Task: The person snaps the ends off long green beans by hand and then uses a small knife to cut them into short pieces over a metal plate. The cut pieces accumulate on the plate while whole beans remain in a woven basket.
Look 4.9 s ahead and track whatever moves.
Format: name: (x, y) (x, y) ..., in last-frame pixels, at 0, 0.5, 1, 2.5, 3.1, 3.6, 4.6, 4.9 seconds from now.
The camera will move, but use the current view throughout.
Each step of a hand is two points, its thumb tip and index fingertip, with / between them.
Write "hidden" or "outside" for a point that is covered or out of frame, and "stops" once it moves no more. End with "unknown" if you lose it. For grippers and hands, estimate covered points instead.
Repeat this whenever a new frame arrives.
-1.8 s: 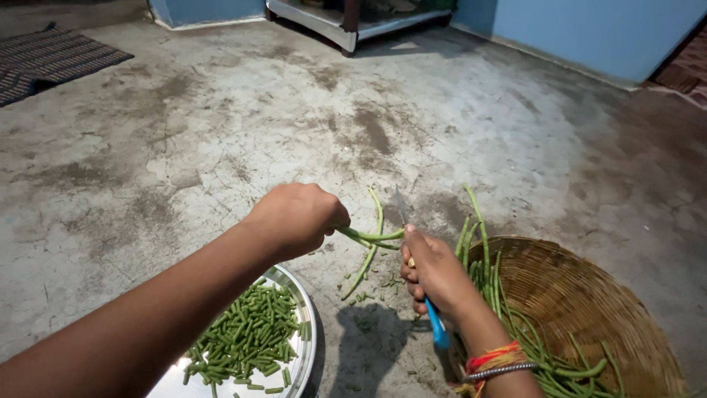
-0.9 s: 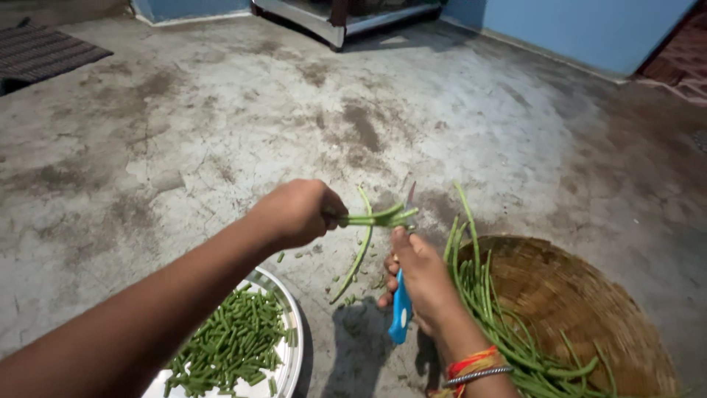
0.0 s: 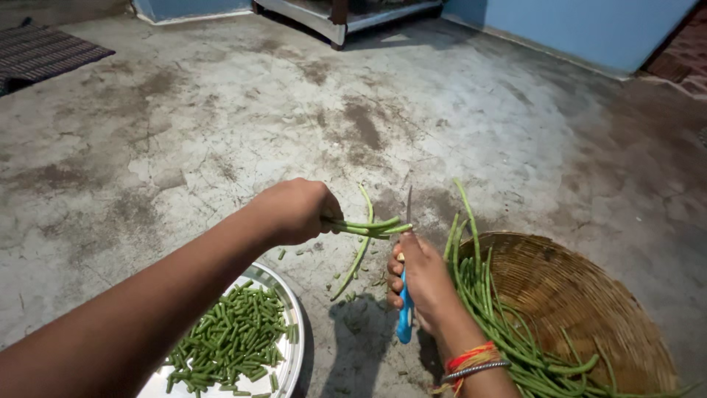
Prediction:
small knife with blue handle: (405, 259) (402, 261) (403, 264) (401, 283) (395, 271) (381, 283) (418, 257) (391, 230)
bunch of long green beans: (331, 224) (331, 226) (334, 232) (335, 234) (339, 234) (352, 242) (315, 250) (261, 272)
left hand: (321, 227)/(334, 228) (322, 228)/(333, 230) (323, 235)/(333, 234) (328, 239)/(340, 238) (333, 241)/(340, 238) (343, 241)/(343, 245) (320, 264)/(329, 254) (346, 221)/(341, 233)
right hand: (405, 236)/(398, 257) (400, 232)/(394, 255) (401, 235)/(394, 258) (399, 241)/(394, 276) (384, 251)/(382, 271) (382, 242)/(376, 271) (396, 249)/(411, 248) (362, 227)/(374, 221)

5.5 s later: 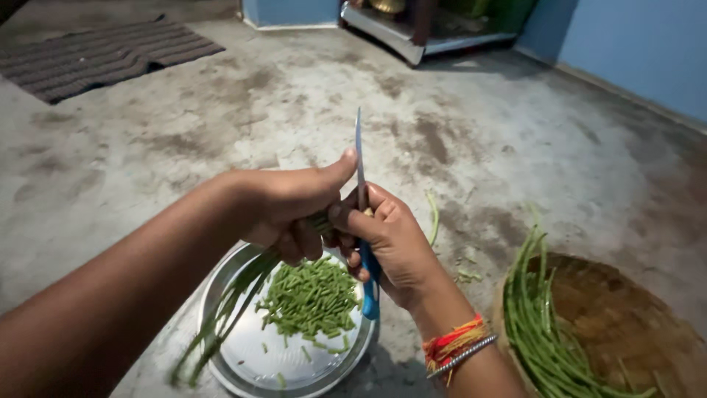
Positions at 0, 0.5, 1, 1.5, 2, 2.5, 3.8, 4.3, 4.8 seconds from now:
small knife with blue handle: (366, 213) (313, 238) (335, 302) (383, 316) (320, 330) (310, 345) (328, 330) (313, 332) (312, 338)
bunch of long green beans: (268, 256) (228, 263) (206, 316) (238, 325) (239, 334) (228, 342) (242, 343) stops
left hand: (347, 152)/(333, 232) (281, 230)/(273, 253) (285, 289)/(268, 300) (304, 316)/(300, 322) (315, 304)/(291, 316) (302, 312)/(303, 323) (303, 305)/(286, 328) (308, 302)/(290, 323) (308, 306)/(295, 324)
right hand: (335, 208)/(348, 214) (285, 234)/(295, 238) (313, 298)/(324, 298) (361, 307)/(380, 304) (315, 314)/(308, 331) (315, 300)/(301, 332) (322, 312)/(316, 326) (303, 318)/(298, 331) (310, 307)/(304, 347)

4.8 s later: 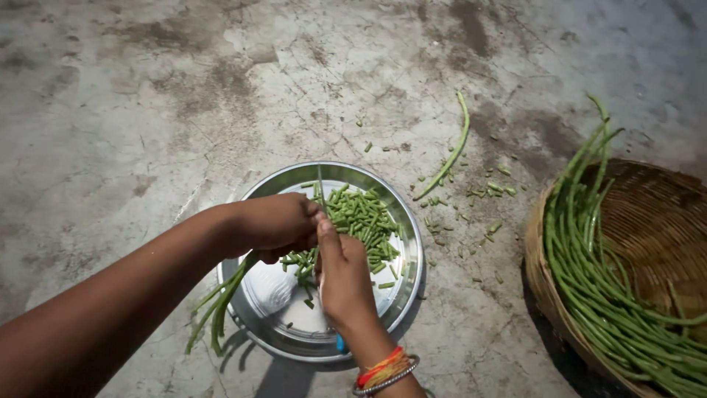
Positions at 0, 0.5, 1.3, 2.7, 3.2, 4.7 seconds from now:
small knife with blue handle: (329, 254) (340, 234) (327, 249) (348, 236) (333, 225) (318, 265)
bunch of long green beans: (249, 261) (256, 268) (247, 255) (223, 255) (241, 255) hidden
left hand: (323, 221)/(309, 240) (319, 229)/(302, 235) (316, 229)/(303, 238) (301, 227)/(282, 239) (308, 223)/(300, 242) (306, 232)/(298, 244)
right hand: (325, 221)/(320, 263) (319, 224)/(321, 228) (327, 226)/(310, 252) (344, 238)/(360, 222) (309, 225)/(308, 220) (319, 224)/(312, 259)

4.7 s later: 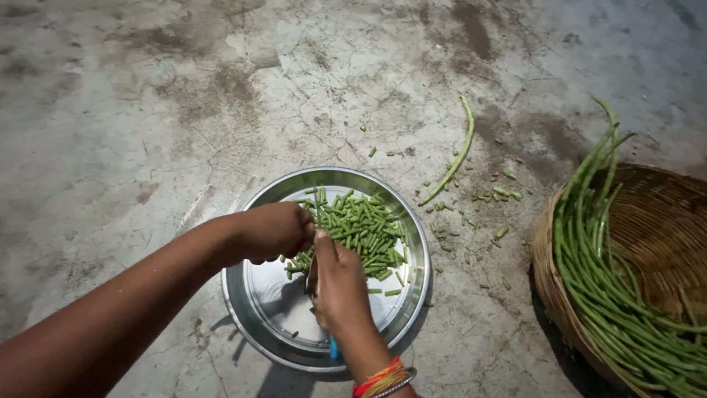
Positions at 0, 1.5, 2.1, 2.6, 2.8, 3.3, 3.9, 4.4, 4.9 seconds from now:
small knife with blue handle: (323, 272) (321, 256) (326, 269) (340, 252) (353, 238) (326, 257) (326, 269) (325, 269) (342, 240)
bunch of long green beans: hidden (241, 262) (252, 266) (261, 270) (268, 259) (262, 254) (252, 261) (255, 269) (273, 253)
right hand: (323, 231)/(316, 266) (322, 240)/(315, 270) (325, 231)/(322, 267) (314, 239)/(325, 242) (326, 231)/(338, 234) (322, 237)/(314, 267) (333, 239)/(320, 274) (318, 241)/(313, 255) (319, 235)/(322, 235)

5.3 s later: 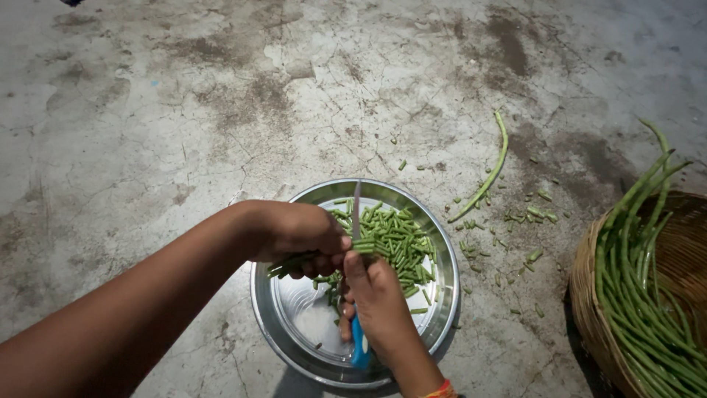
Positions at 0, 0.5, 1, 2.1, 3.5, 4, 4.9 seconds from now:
small knife with blue handle: (357, 271) (344, 286) (368, 266) (351, 279) (391, 260) (377, 255) (395, 251)
bunch of long green beans: (309, 256) (298, 265) (305, 273) (316, 261) (317, 263) (313, 268) (335, 253)
left hand: (342, 248)/(332, 262) (339, 261)/(326, 274) (342, 256)/(333, 270) (341, 258)/(331, 265) (333, 248)/(334, 258) (327, 271)/(331, 278) (340, 264)/(339, 268)
right hand: (350, 252)/(345, 273) (350, 251)/(346, 293) (342, 259)/(347, 257) (351, 257)/(329, 272) (368, 256)/(368, 244) (353, 249)/(353, 256) (364, 245)/(368, 250)

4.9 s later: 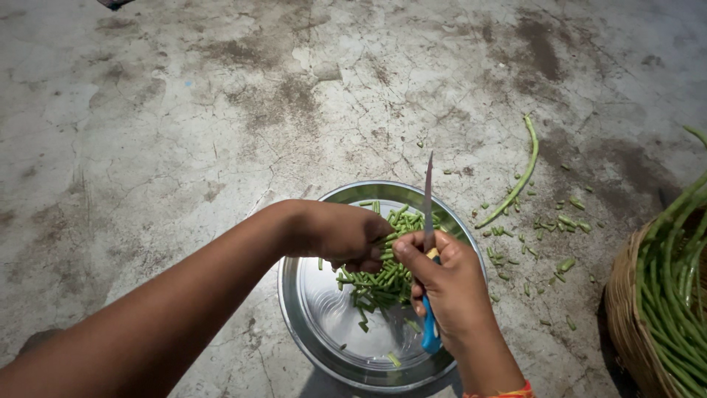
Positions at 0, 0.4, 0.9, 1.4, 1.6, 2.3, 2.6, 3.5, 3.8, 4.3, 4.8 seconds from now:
small knife with blue handle: (430, 253) (445, 251) (413, 267) (430, 249) (436, 251) (429, 256) (399, 262) (390, 283) (401, 259) (425, 253) (394, 274)
bunch of long green beans: (370, 252) (377, 249) (380, 248) (368, 259) (375, 260) (370, 243) (382, 236) (370, 247) (360, 254) (377, 257) (393, 243)
left hand: (375, 263)/(374, 268) (362, 265)/(374, 273) (366, 266)/(367, 270) (391, 240)/(390, 269) (386, 237)/(392, 276) (383, 242)/(374, 258) (387, 237)/(378, 248) (378, 237)/(368, 256) (374, 257)/(366, 260) (378, 239)/(377, 247) (381, 236)/(380, 237)
right hand: (399, 245)/(402, 251) (420, 241)/(421, 241) (378, 258)/(379, 239) (394, 253)/(401, 247) (396, 261)/(403, 254) (397, 259)/(404, 245) (391, 255)/(382, 265) (392, 237)/(383, 275) (378, 248)/(378, 245) (398, 253)/(401, 243) (394, 250)/(375, 266)

